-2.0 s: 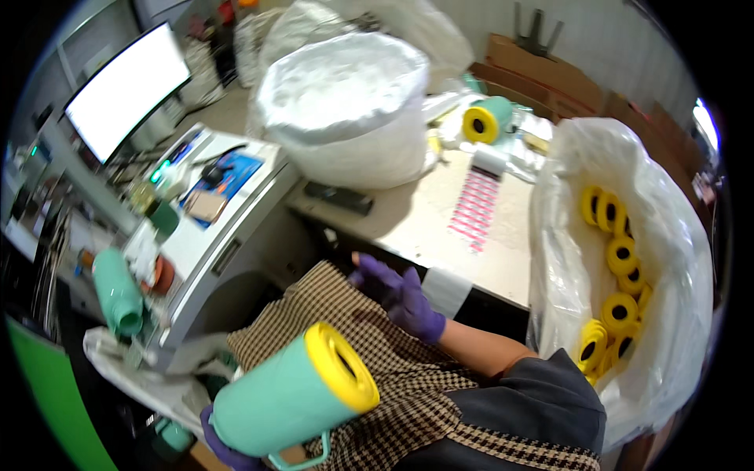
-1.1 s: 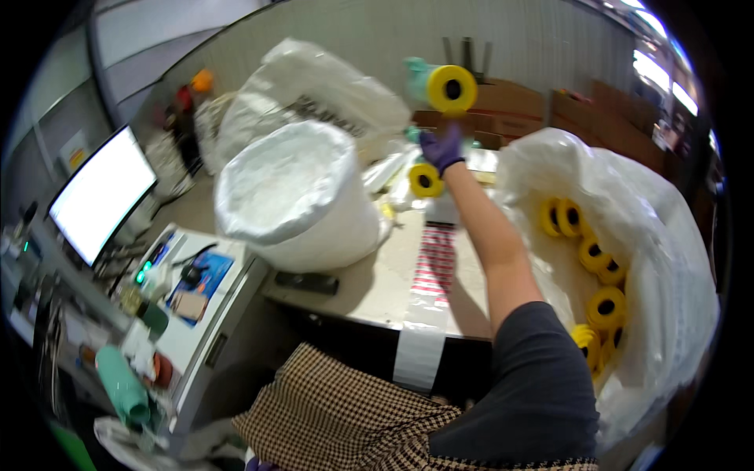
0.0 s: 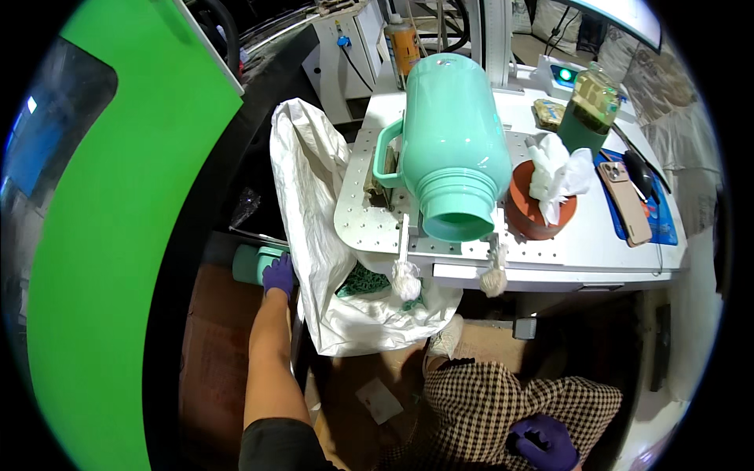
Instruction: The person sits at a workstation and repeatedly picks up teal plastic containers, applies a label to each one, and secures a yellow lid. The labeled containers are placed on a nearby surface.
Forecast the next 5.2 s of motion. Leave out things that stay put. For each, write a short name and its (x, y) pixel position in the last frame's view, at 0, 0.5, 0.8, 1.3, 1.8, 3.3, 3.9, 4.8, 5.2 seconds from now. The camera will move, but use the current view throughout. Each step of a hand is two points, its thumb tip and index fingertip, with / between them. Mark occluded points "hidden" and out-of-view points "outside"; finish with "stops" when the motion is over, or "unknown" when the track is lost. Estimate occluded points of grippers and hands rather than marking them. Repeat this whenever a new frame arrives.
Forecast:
teal plastic container with handle: (257, 265) (261, 299) (253, 399) outside outside outside outside outside outside
white plastic ring: hidden hidden hidden hidden hidden hidden hidden (608, 462) outside
left hand: (286, 271)/(287, 257) (268, 320)/(266, 309) (252, 395)/(241, 388) (362, 457)/(374, 448) (422, 458)/(442, 449) (369, 457)/(343, 433) outside outside/(410, 469) outside
right hand: (521, 439)/(517, 434) (520, 431)/(518, 430) (517, 435)/(516, 424) outside outside outside (553, 452)/(567, 470) outside/(608, 469) outside

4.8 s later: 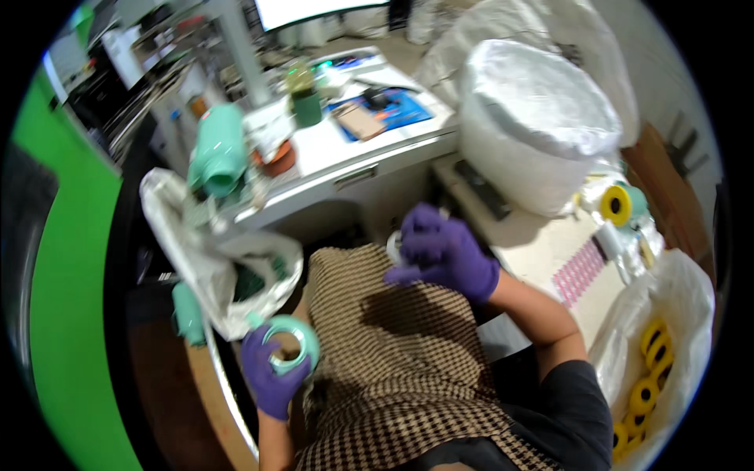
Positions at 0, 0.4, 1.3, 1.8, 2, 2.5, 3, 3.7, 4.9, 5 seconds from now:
teal plastic container with handle: (286, 345) (278, 348) (300, 325) (363, 312) (362, 312) (367, 315) (367, 319) (297, 311) (222, 146) (220, 148)
teal plastic container with handle: (219, 148) (219, 148) (219, 148) (219, 148) (219, 148) (219, 148) (219, 148) (219, 148) (396, 352) (387, 355)
red and white label: hidden hidden hidden (565, 309) (565, 304) (391, 283) (386, 288) hidden hidden hidden
white plastic ring: (397, 248) (302, 350) hidden hidden hidden hidden hidden hidden hidden hidden
left hand: (305, 358)/(278, 343) (333, 358)/(288, 326) (336, 367)/(315, 341) (359, 384)/(373, 382) (358, 383)/(373, 381) (353, 371)/(382, 377) (371, 388)/(388, 384) (301, 388)/(272, 354) (247, 177)/(218, 167) (244, 177)/(213, 168)
right hand: (396, 278)/(408, 255) (321, 369)/(302, 355) (367, 362)/(357, 342) (556, 309)/(567, 308) (559, 307)/(565, 310) (401, 278)/(393, 242) (387, 283)/(368, 218) (375, 230)/(367, 194) (452, 360)/(459, 336) (439, 360)/(445, 335)

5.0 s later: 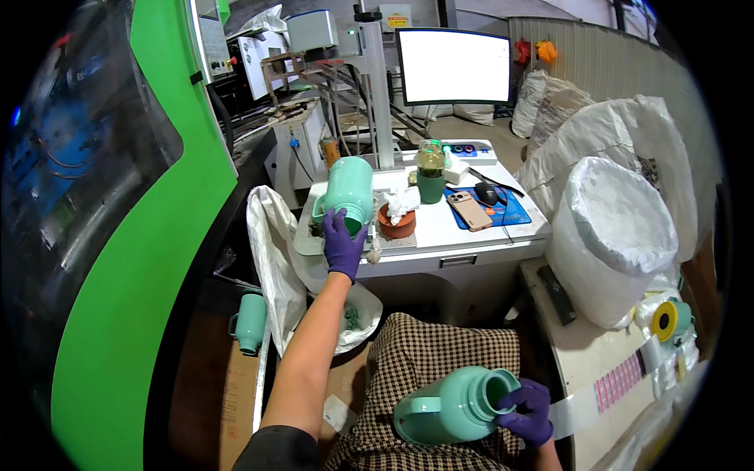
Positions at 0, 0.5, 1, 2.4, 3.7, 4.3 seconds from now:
teal plastic container with handle: (455, 407) (469, 395) (441, 385) (465, 383) (462, 386) hidden
yellow lid with black center: hidden hidden hidden (615, 370) (494, 433) hidden
left hand: (363, 228)/(339, 210) (443, 330)/(444, 275) (383, 338)/(389, 306) (394, 375)/(388, 351) (396, 349)/(381, 316) (381, 368)/(380, 355)
right hand: (490, 423)/(501, 405) (465, 423)/(473, 400) (650, 400)/(653, 398) (610, 381)/(619, 355) (505, 405)/(485, 387) (678, 278)/(668, 255)

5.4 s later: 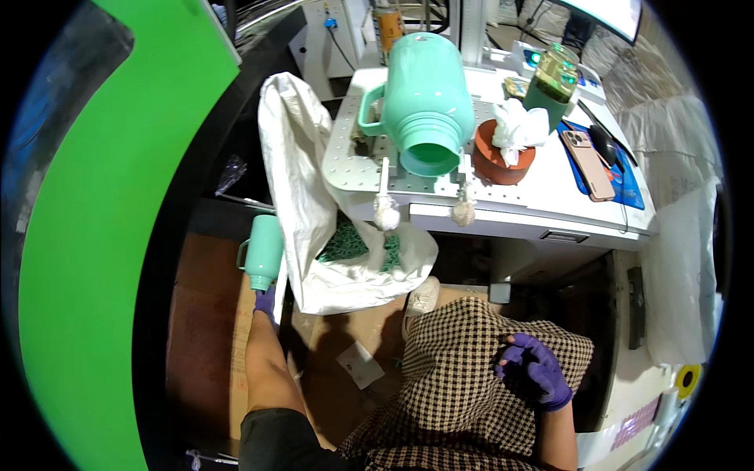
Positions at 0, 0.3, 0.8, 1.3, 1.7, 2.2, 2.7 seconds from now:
teal plastic container with handle: (263, 251) (253, 252) (244, 399) (455, 469) (458, 454) (455, 463) (416, 463)
teal plastic sprue: hidden hidden (222, 348) (445, 431) (452, 443) (460, 456) (394, 333)
left hand: (271, 284)/(262, 282) (246, 276)/(240, 276) (234, 361)/(227, 357) (456, 439)/(442, 428) (466, 444)/(472, 433) (472, 449)/(473, 433) (420, 431)/(399, 436)
right hand: (534, 366)/(512, 337) (521, 359)/(504, 332) (502, 353)/(494, 329) (462, 462)/(470, 452) (444, 448)/(442, 428) (464, 458)/(458, 451) (429, 356)/(416, 344)

